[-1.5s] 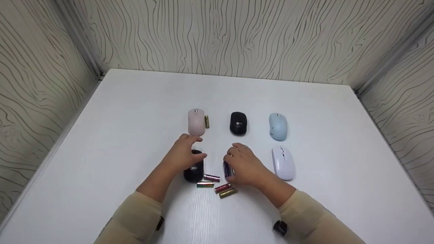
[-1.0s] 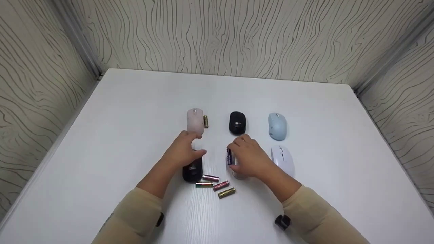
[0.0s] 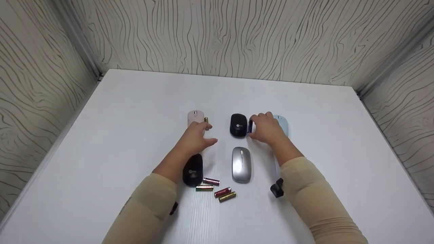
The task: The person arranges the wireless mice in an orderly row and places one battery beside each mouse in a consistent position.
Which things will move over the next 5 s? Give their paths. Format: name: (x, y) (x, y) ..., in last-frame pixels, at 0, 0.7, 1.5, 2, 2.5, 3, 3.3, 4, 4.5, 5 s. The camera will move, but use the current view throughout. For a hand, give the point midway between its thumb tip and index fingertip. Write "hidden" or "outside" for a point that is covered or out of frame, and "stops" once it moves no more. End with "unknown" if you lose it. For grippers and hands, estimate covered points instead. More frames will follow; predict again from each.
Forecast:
red battery: (212, 182) (212, 182) (212, 182) (212, 182) (212, 182) (212, 182) (210, 181) (216, 177) (216, 174) (218, 171)
left hand: (220, 140) (230, 137) (228, 136) (225, 138) (220, 142) (213, 145) stops
right hand: (255, 134) (255, 132) (254, 130) (256, 131) (244, 145) (222, 176) (216, 187) (219, 182) (221, 180) (224, 177)

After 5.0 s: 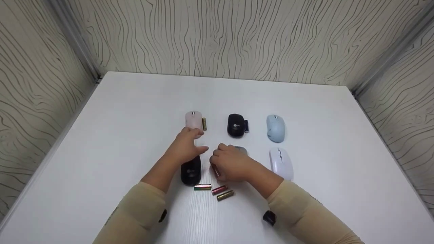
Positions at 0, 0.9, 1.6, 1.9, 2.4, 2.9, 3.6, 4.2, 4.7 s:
red battery: (216, 170) (260, 129) (286, 122) (289, 124) (287, 128) stops
left hand: (211, 147) (233, 131) (247, 130) (250, 134) (255, 136) unknown
right hand: (222, 176) (263, 138) (289, 131) (291, 133) (290, 137) (289, 135) (292, 132) (280, 127) (253, 139)

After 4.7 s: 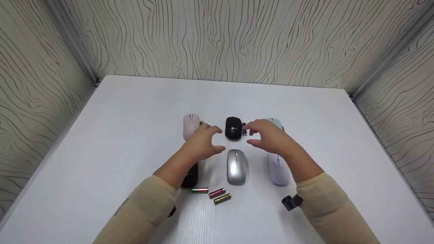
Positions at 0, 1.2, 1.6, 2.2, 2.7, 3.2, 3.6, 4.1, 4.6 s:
green and gold battery: (200, 190) (200, 190) (199, 191) (205, 187) (204, 184) (205, 187) (208, 174) (203, 170) (201, 169)
left hand: (229, 146) (212, 162) (209, 161) (208, 161) (209, 161) (208, 162) (204, 159) (198, 157) (197, 157)
right hand: (250, 142) (213, 187) (211, 197) (215, 187) (211, 191) (213, 192) (215, 181) (210, 179) (205, 177)

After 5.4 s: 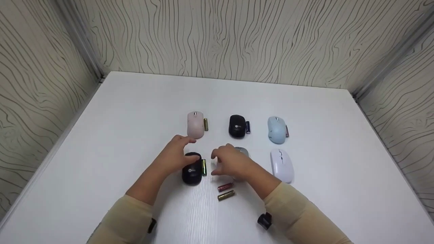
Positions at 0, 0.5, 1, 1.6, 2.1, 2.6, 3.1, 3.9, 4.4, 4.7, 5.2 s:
red battery: (225, 187) (226, 188) (220, 184) (218, 182) (220, 181) (221, 176) (233, 164) (255, 158) (252, 164) stops
left hand: (203, 155) (205, 156) (203, 156) (204, 157) (204, 157) (204, 158) (212, 157) (234, 157) (235, 160) unknown
right hand: (217, 173) (232, 189) (227, 185) (225, 187) (226, 187) (227, 183) (238, 172) (259, 167) (257, 174) stops

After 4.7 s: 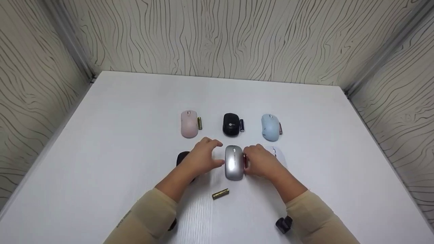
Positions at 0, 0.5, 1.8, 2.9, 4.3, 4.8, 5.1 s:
gold battery: (221, 194) (221, 194) (218, 194) (206, 186) (215, 176) (245, 160) (264, 152)
right hand: (250, 171) (249, 170) (228, 195) (216, 192) (220, 182) (248, 167) (266, 161)

